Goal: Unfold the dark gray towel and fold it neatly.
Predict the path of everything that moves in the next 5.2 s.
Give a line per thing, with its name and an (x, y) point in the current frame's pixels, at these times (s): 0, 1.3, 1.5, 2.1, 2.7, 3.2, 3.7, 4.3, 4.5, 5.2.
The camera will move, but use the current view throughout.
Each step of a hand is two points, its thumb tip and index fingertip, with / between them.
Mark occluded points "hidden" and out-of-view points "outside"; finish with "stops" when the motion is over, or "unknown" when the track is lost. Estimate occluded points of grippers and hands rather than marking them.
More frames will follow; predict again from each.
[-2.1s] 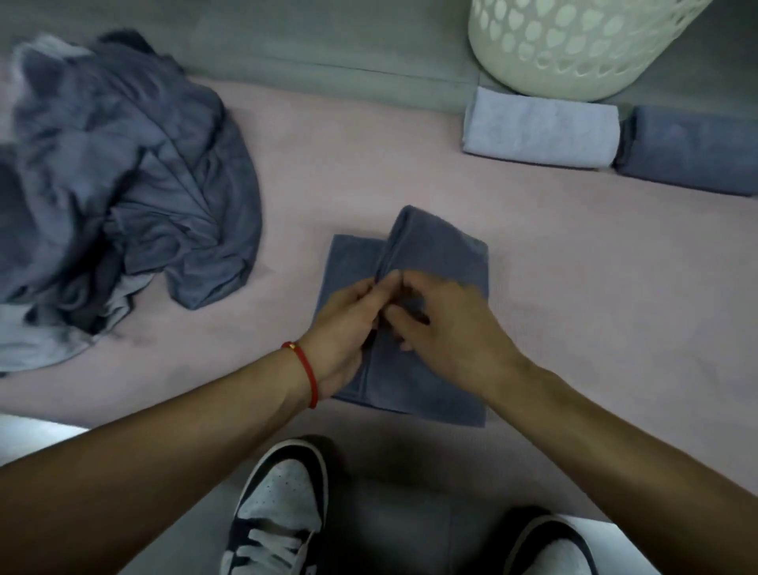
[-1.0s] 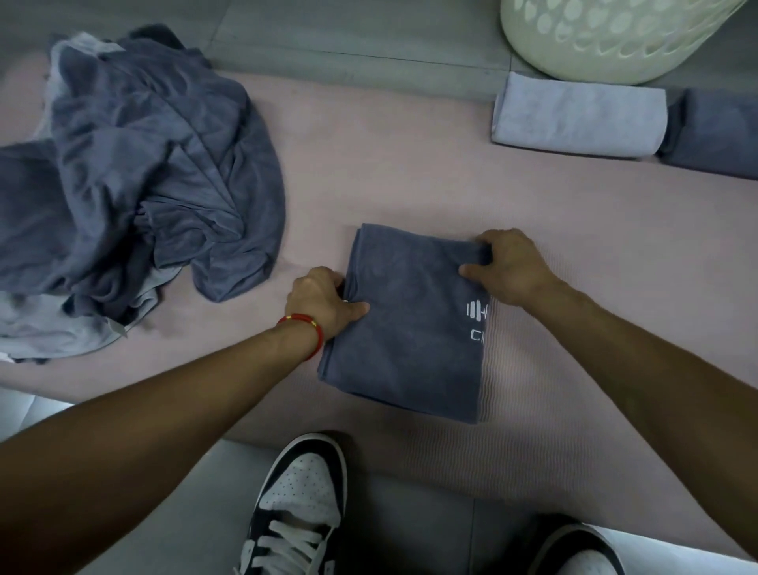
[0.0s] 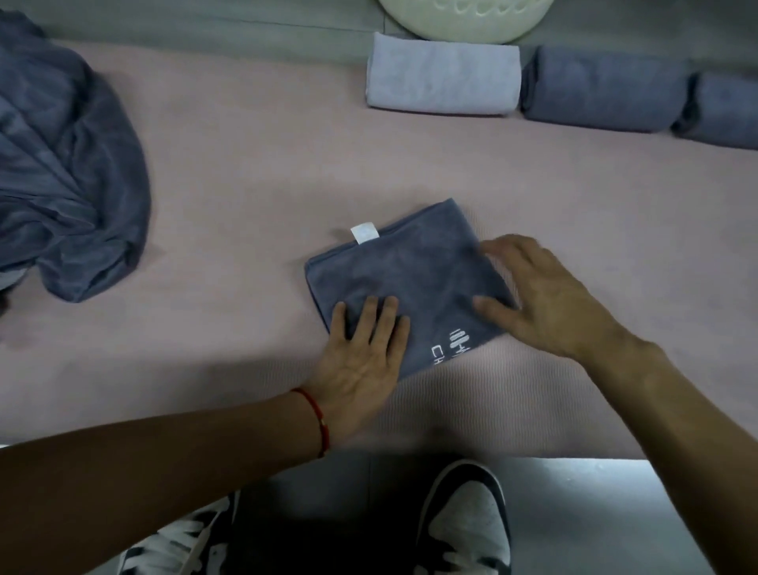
dark gray towel with white logo: (409, 285) (392, 291) (401, 289) (411, 292) (405, 296) (403, 304) (402, 296) (464, 27) (456, 31) (453, 37)
left hand: (381, 366)/(383, 328) (325, 268)/(318, 273) (329, 274)/(314, 267) (347, 287)/(357, 255) (334, 293)/(322, 284) (333, 298)/(325, 279) (330, 292)/(319, 260) (385, 17)/(372, 1) (380, 17)/(368, 9) (428, 57)/(435, 26)
right hand: (472, 298)/(480, 243) (407, 276)/(419, 235) (382, 296)/(395, 257) (448, 274)/(457, 248) (456, 272)/(481, 275) (457, 284)/(479, 278) (484, 293)/(480, 262) (539, 15)/(554, 2) (529, 13)/(543, 8) (459, 54)/(464, 22)

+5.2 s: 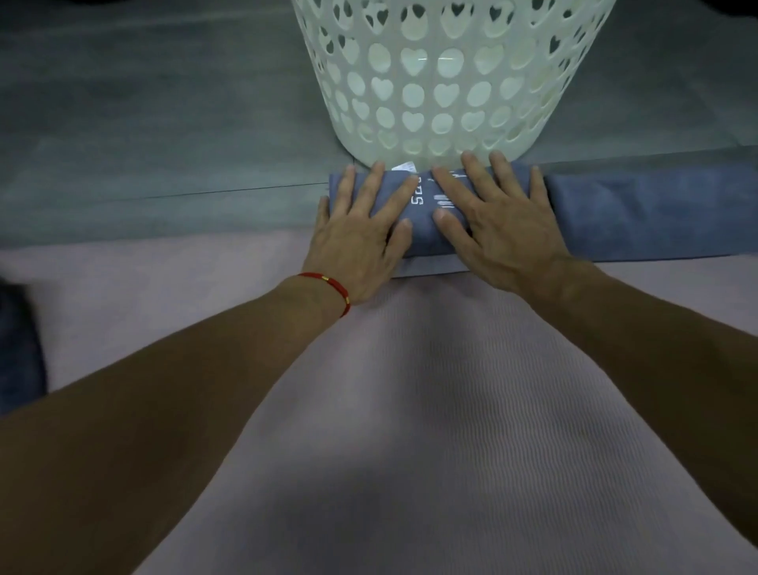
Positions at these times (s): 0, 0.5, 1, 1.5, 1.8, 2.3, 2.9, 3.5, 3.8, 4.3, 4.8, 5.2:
dark gray towel with white logo: (429, 213) (429, 209) (360, 230) stops
dark gray towel with white logo: outside outside outside outside outside (50, 539) outside outside outside (200, 570) (95, 439) hidden
left hand: (402, 221)/(407, 179) (409, 205)/(410, 158) outside outside outside outside outside outside outside outside/(79, 567) outside unknown
right hand: (443, 211)/(444, 168) (446, 216)/(445, 150) (51, 431)/outside outside outside (334, 515)/(283, 503) outside outside (166, 568)/(13, 417) (469, 509)/(489, 482) unknown

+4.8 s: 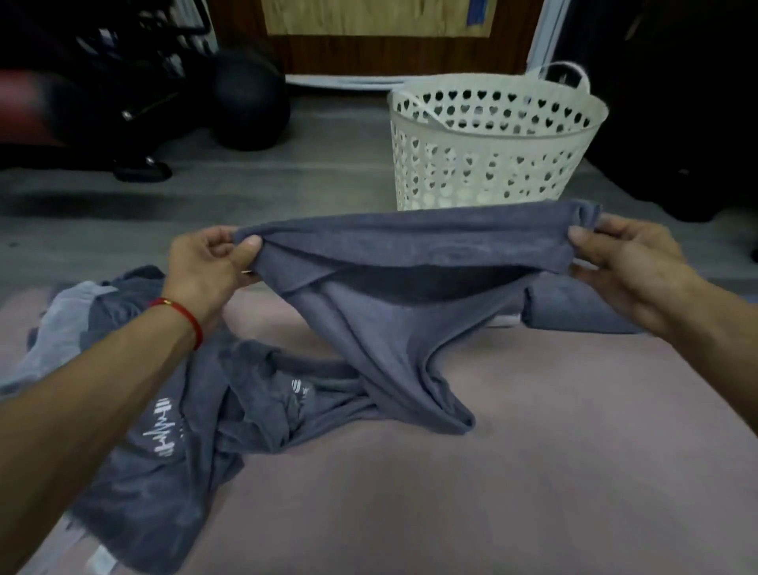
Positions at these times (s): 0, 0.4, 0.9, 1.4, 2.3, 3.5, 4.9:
dark gray towel with white logo: (391, 326) (403, 228) (455, 246) (646, 441) outside (656, 430) (537, 418)
left hand: (256, 240)/(260, 243) (184, 23)/(197, 32) outside (579, 221)/(579, 224) outside (396, 491)/(428, 430) (335, 383)/(335, 366)
right hand: (567, 229)/(562, 220) (675, 44)/(643, 39) outside outside outside (575, 459)/(561, 422) (434, 460)/(433, 418)

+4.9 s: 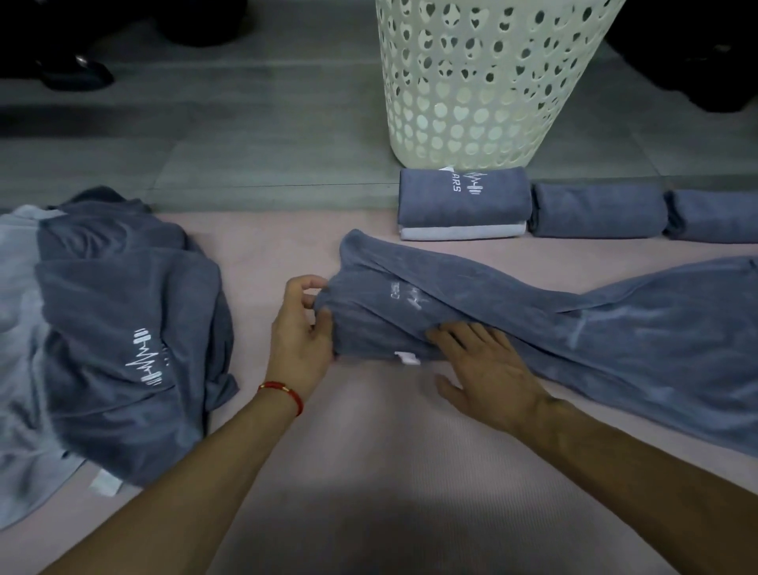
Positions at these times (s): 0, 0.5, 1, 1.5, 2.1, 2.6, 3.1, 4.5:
dark gray towel with white logo: (557, 326) (545, 343) (559, 383) (539, 389) (528, 371) (521, 377) (519, 385) (626, 368)
left hand: (326, 305)/(325, 287) (293, 397)/(300, 376) (271, 482)/(291, 448) (327, 364)/(326, 339) (317, 286)/(314, 267) (354, 517)/(354, 491) (282, 524)/(290, 523) (722, 408)/(746, 378)
right hand: (436, 376)/(434, 336) (453, 410)/(440, 400) (473, 518)/(451, 484) (462, 519)/(445, 489) (452, 468)/(439, 435) (441, 518)/(429, 498) (432, 533)/(424, 522) outside

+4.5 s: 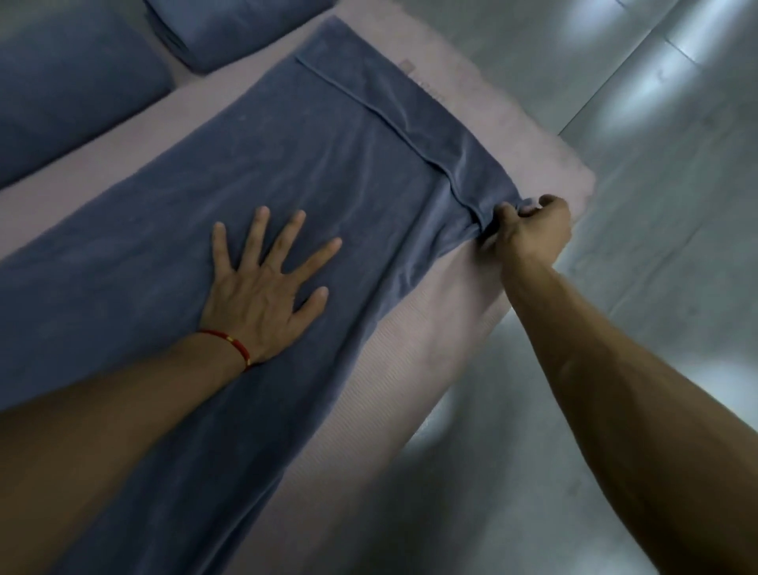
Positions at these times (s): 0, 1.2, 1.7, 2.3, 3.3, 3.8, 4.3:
dark gray towel with white logo: (225, 308) (206, 317) (138, 416) (8, 557) (54, 475) (257, 282) (346, 228)
left hand: (325, 286)/(329, 234) (325, 286)/(327, 232) outside outside outside (53, 6)/outside outside
right hand: (502, 207)/(522, 202) (405, 234)/(436, 187) (272, 563)/(236, 504) outside outside (517, 166)/(520, 161) (564, 197)/(558, 202)

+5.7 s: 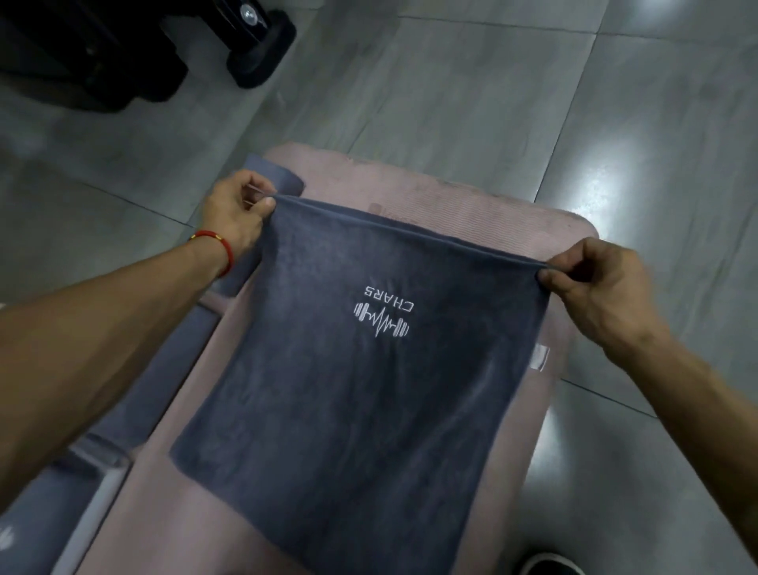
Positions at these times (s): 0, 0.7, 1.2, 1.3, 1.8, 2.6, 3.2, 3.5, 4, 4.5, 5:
dark gray towel with white logo: (367, 379) outside hidden hidden hidden outside outside outside outside outside outside

